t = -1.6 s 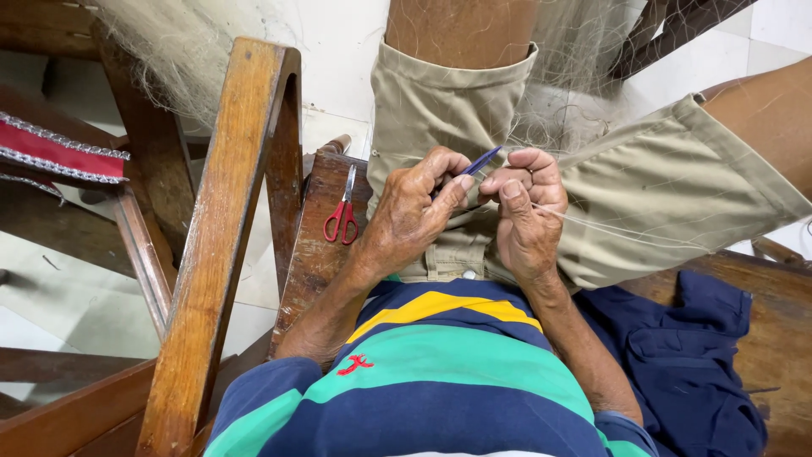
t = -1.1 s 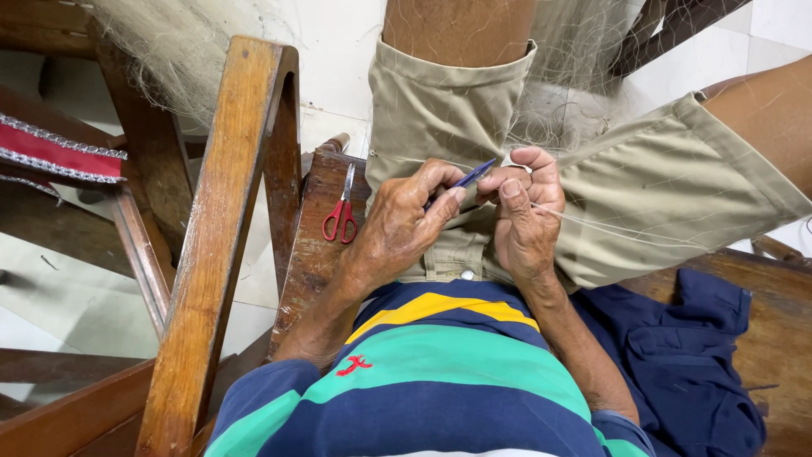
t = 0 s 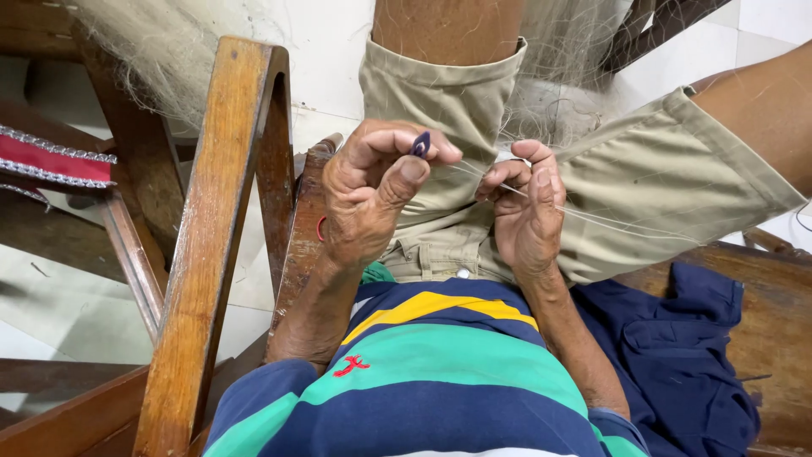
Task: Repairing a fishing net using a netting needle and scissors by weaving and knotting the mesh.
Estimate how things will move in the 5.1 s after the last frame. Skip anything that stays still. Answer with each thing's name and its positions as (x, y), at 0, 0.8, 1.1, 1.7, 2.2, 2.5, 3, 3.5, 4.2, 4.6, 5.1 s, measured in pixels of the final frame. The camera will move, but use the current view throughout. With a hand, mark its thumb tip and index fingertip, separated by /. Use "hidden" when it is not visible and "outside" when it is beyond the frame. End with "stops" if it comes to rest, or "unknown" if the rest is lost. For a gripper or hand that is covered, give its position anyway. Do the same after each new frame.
blue netting needle: (420, 146) (408, 221) (451, 213) (472, 190) (463, 191) (457, 190) (462, 192) (444, 185) (463, 218) (455, 182) (457, 186)
translucent fishing net: (558, 86) (564, 89) (564, 90) (563, 89) (557, 89) (552, 85) (555, 86) (551, 84) (536, 84) (533, 82) (548, 80)
left hand: (430, 168)/(433, 156) (421, 231)/(440, 217) (459, 222)/(474, 210) (472, 197)/(481, 187) (465, 196)/(474, 189) (462, 192)/(468, 184) (465, 194)/(474, 186) (450, 190)/(455, 182) (468, 206)/(480, 206) (455, 190)/(463, 185) (459, 189)/(465, 183)
right hand: (546, 171)/(522, 147) (539, 164)/(495, 154) (532, 174)/(490, 163) (507, 188)/(505, 178) (514, 197)/(507, 186) (518, 202)/(514, 170) (522, 203)/(532, 142) (518, 201)/(503, 174) (523, 196)/(498, 179) (527, 193)/(498, 180) (526, 194)/(508, 184)

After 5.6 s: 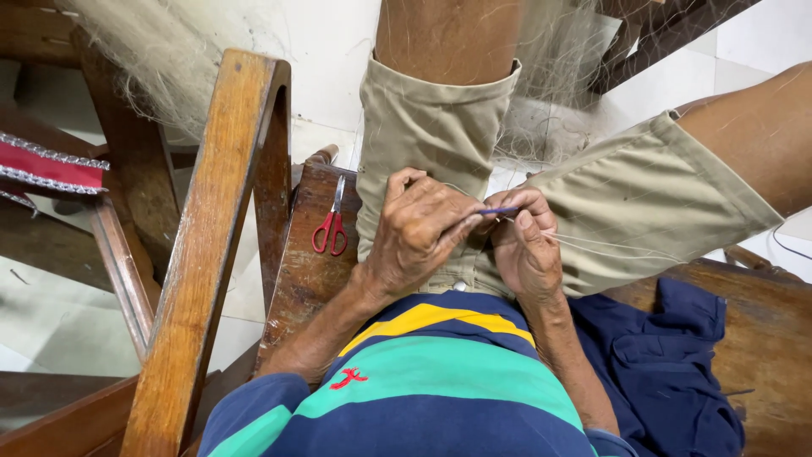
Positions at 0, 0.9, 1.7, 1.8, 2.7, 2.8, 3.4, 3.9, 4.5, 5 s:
blue netting needle: (485, 212) (478, 194) (505, 188) (507, 188) (512, 133) (506, 134) (551, 171) (603, 155) (608, 138) (600, 130)
translucent fishing net: (556, 96) (551, 98) (580, 67) (581, 68) (556, 105) (557, 104) (537, 101) (537, 101) (541, 107) (542, 95)
left hand: (481, 212)/(481, 206) (477, 202)/(483, 188) (502, 194)/(504, 179) (500, 192)/(510, 176) (503, 134)/(516, 116) (497, 140)/(507, 121) (543, 179)/(561, 160) (520, 227)/(515, 176) (492, 181)/(505, 170) (487, 194)/(500, 183)
right hand: (526, 211)/(512, 205) (515, 213)/(501, 216) (504, 214)/(493, 217) (503, 215)/(492, 220) (510, 214)/(499, 189) (513, 212)/(504, 185) (556, 290)/(542, 264) (576, 162)/(580, 147) (580, 145)/(581, 129) (576, 140)/(575, 123)

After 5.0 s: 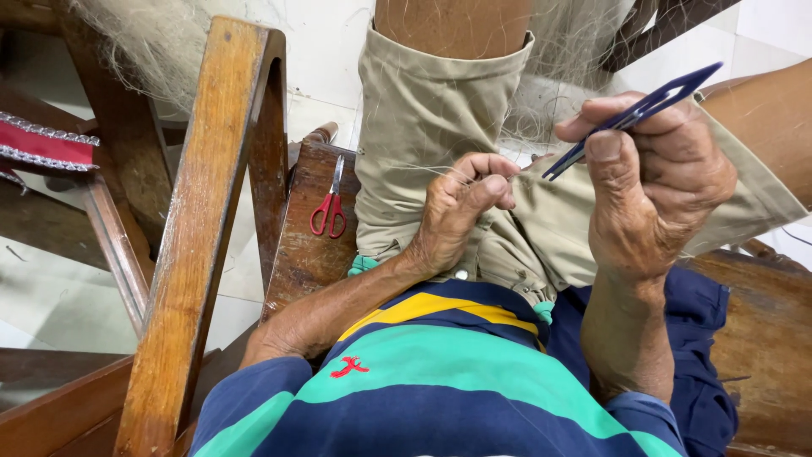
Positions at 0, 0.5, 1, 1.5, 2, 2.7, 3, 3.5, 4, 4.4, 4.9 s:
blue netting needle: (631, 117) (638, 103) (648, 129) (557, 205) (569, 177) (562, 180) (560, 176) (525, 195) (482, 189) (487, 200) (502, 324)
translucent fishing net: (563, 76) (559, 80) (556, 83) (554, 82) (547, 83) (561, 68) (559, 71) (562, 74) (564, 78) stops
left hand: (499, 183)/(512, 171) (512, 179)/(520, 178) (507, 181)/(516, 185) (507, 184)/(513, 193) (504, 188)/(511, 194) (506, 188)/(511, 194) (506, 188)/(510, 195) (505, 191)/(513, 196) (520, 185)/(517, 181) (527, 189)/(523, 190) (515, 187)/(515, 184)
right hand: (604, 128)/(602, 108) (614, 112)/(612, 95) (627, 138)/(626, 121) (570, 173)/(573, 191) (611, 143)/(591, 171) (578, 155)/(581, 172) (571, 158)/(579, 166) (547, 186)/(544, 179) (511, 190)/(498, 176) (496, 197)/(495, 192) (489, 308)/(481, 300)

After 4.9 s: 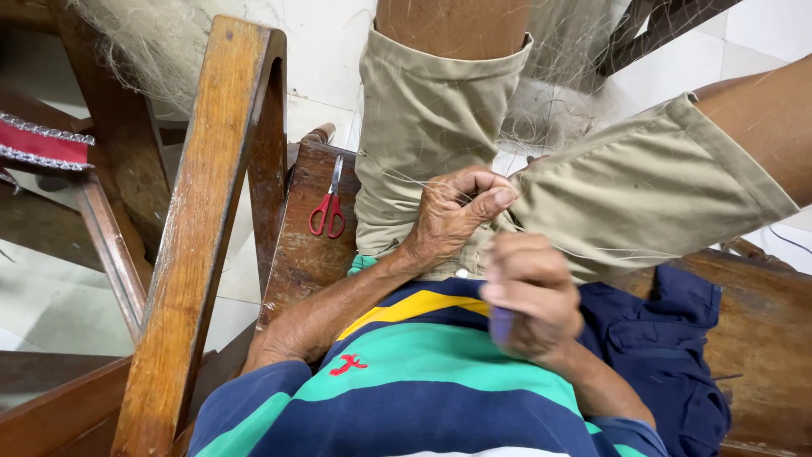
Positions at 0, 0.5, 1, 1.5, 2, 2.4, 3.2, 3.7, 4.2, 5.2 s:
blue netting needle: (501, 322) (526, 265) (546, 263) (530, 266) (532, 273) (529, 264) (549, 221) (540, 210) (548, 212) (525, 222)
left hand: (513, 187)/(513, 185) (507, 196)/(506, 190) (495, 202)/(503, 200) (491, 207)/(497, 206) (488, 206)/(495, 206) (494, 207)/(496, 204) (483, 197)/(494, 203) (482, 190)/(493, 197) (487, 207)/(493, 201) (493, 201)/(494, 206)
right hand: (488, 306)/(480, 299) (539, 263)/(521, 260) (557, 263)/(543, 258) (536, 264)/(522, 262) (536, 273)/(521, 270) (532, 263)/(517, 261) (528, 227)/(517, 214) (510, 215)/(503, 199) (515, 215)/(511, 201) (494, 217)/(498, 220)

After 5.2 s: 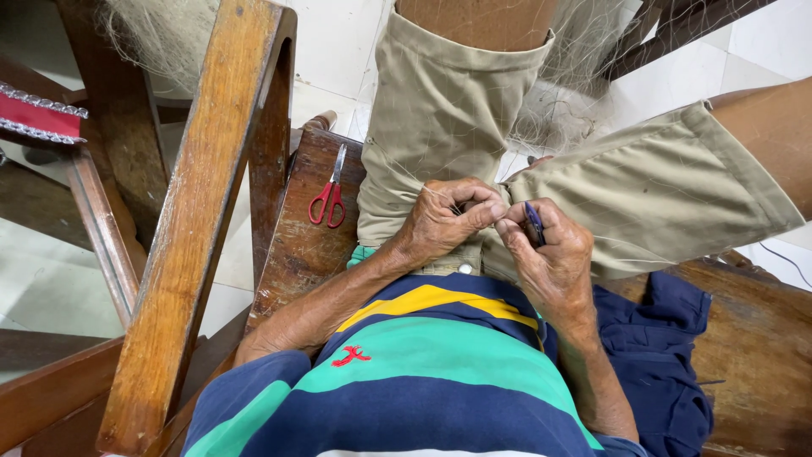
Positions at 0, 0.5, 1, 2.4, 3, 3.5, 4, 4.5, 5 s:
blue netting needle: (534, 223) (516, 233) (518, 234) (537, 196) (540, 204) (556, 200) (549, 204) (561, 224) (606, 200)
left hand: (503, 201)/(503, 206) (501, 198)/(497, 206) (494, 196)/(493, 206) (500, 208)/(499, 216) (491, 196)/(498, 196) (452, 170)/(468, 172) (434, 167)/(448, 169) (430, 166)/(448, 165) (456, 185)/(462, 168)
right hand: (502, 217)/(506, 221) (499, 224)/(502, 231) (500, 224)/(506, 232) (509, 187)/(509, 196) (522, 196)/(521, 189) (547, 187)/(533, 181) (536, 193)/(521, 183) (561, 209)/(543, 186) (601, 204)/(572, 173)

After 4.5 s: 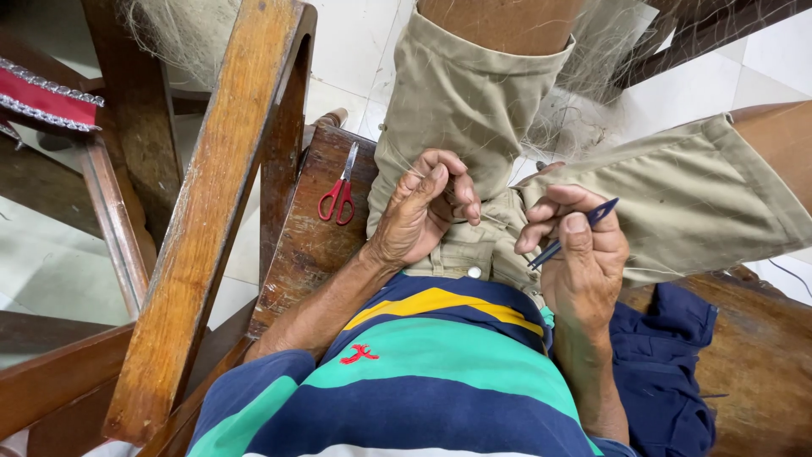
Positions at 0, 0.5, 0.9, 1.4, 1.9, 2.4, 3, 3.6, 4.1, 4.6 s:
blue netting needle: (574, 231) (621, 209) (557, 175) (522, 159) (505, 163) (486, 168) (572, 210) (573, 208) (577, 209) (534, 232)
left hand: (443, 168)/(461, 167) (469, 188)/(475, 171) (468, 180)/(475, 173) (455, 177)/(461, 173) (456, 177)/(459, 174) (461, 175)/(467, 170) (467, 185)/(477, 184) (471, 197)/(482, 194) (483, 206)/(483, 203) (485, 208)/(489, 199)
right hand: (574, 216)/(557, 192) (615, 213)/(587, 180) (563, 177)/(550, 170) (536, 160)/(532, 150) (504, 159)/(509, 149) (476, 170)/(467, 155) (593, 237)/(594, 214) (608, 234)/(605, 213) (613, 235)/(607, 213) (576, 232)/(552, 224)

